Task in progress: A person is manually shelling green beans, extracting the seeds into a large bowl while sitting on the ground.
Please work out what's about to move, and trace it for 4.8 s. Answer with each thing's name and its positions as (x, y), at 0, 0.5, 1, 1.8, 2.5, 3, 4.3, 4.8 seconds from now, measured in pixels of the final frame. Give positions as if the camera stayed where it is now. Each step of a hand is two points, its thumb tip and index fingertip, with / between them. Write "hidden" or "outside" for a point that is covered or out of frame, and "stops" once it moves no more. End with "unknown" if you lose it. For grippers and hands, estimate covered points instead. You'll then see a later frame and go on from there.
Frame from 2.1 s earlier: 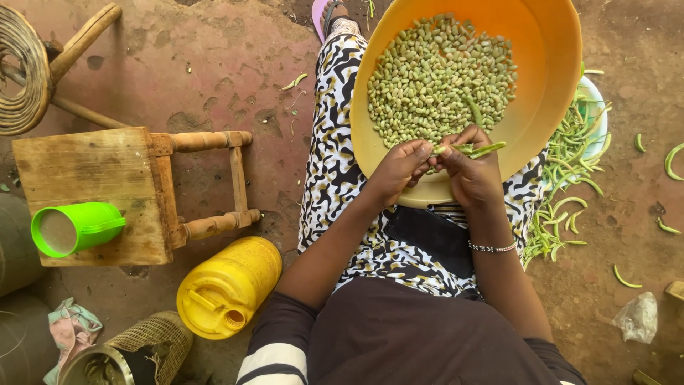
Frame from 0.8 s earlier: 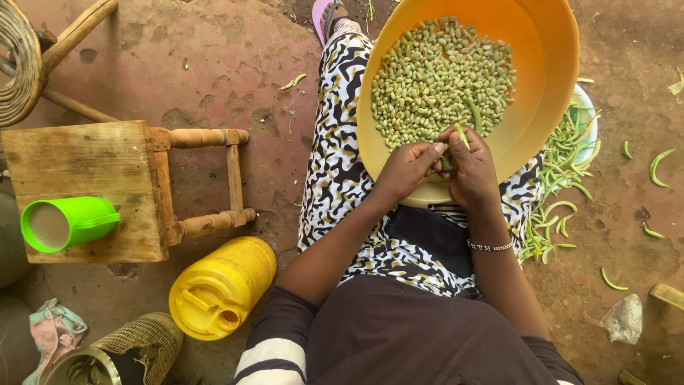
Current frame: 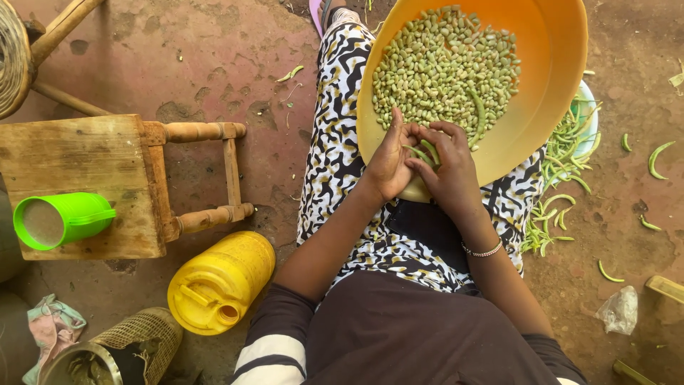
green bean pod: (425, 153) (550, 175) hidden hidden hidden hidden hidden hidden
green bean pod: (480, 115) (480, 115) (480, 115) (422, 129) (427, 144) (459, 141) (452, 142) (452, 140)
left hand: (396, 113)/(418, 132) (422, 125)/(427, 124) (455, 171)/(452, 160) (426, 128)/(433, 111) (426, 134)/(439, 137) (444, 149)/(451, 144) (436, 140)/(438, 155) (432, 134)/(434, 148)
right hand: (406, 158)/(423, 130) (530, 159)/(535, 159) (532, 173)/(538, 165) (442, 134)/(429, 137) (440, 151)/(439, 172) (526, 121)/(507, 115) (453, 140)/(453, 132) (439, 145)/(442, 129)

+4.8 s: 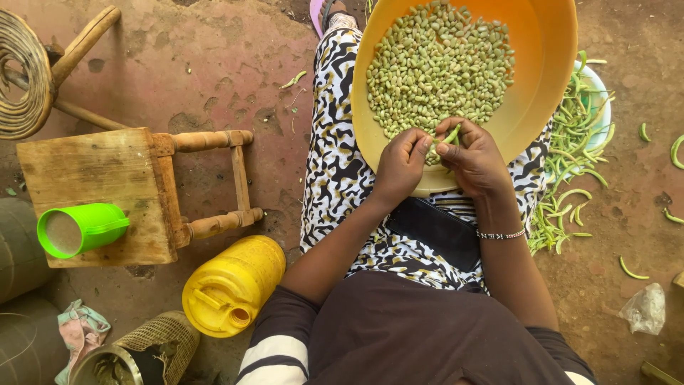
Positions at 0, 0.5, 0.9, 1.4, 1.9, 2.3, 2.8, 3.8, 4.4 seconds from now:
green bean pod: (446, 139) (442, 134) (440, 135) (434, 135) (432, 134) (431, 130) (449, 144) (445, 127) (447, 133)
left hand: (426, 135)/(430, 148) (436, 134)/(438, 134) (431, 134)/(435, 137) (434, 137)/(429, 136) (428, 135)/(424, 135) (420, 133)/(407, 134) (417, 142)/(414, 128) (437, 135)/(444, 126) (442, 140)/(445, 142)
right hand: (435, 145)/(439, 128) (448, 132)/(445, 126) (444, 138)/(445, 131) (445, 133)/(448, 127) (439, 141)/(444, 124) (446, 142)/(454, 109) (460, 131)/(462, 111) (462, 125)/(457, 114) (452, 132)/(450, 132)

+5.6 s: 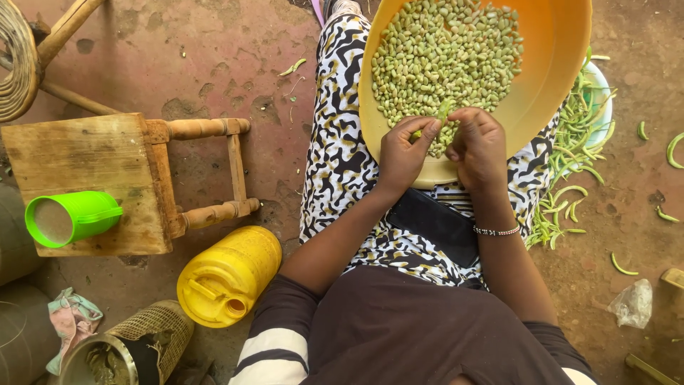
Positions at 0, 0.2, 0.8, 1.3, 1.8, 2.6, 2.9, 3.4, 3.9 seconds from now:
large orange plastic bowl: (473, 72) (473, 72) (473, 72) (473, 72) (473, 72) (452, 53) (452, 55) (459, 86) (463, 83)
green bean pod: (444, 115) (432, 113) (439, 127) (466, 106) (451, 114) hidden hidden hidden hidden
left hand: (433, 121)/(440, 121) (426, 116)/(431, 113) (437, 122)/(444, 132) (426, 113)/(442, 111) (406, 107)/(437, 99) (477, 174)/(482, 151) (477, 164)/(483, 151) (473, 202)/(485, 184) (473, 196)/(485, 181)
right hand: (464, 112)/(454, 117) (436, 126)/(436, 123) (449, 127)/(442, 146) (475, 112)/(466, 137) (431, 128)/(433, 130) (532, 182)/(532, 179) (538, 133)/(543, 129) (525, 128)/(562, 102) (537, 129)/(537, 113)

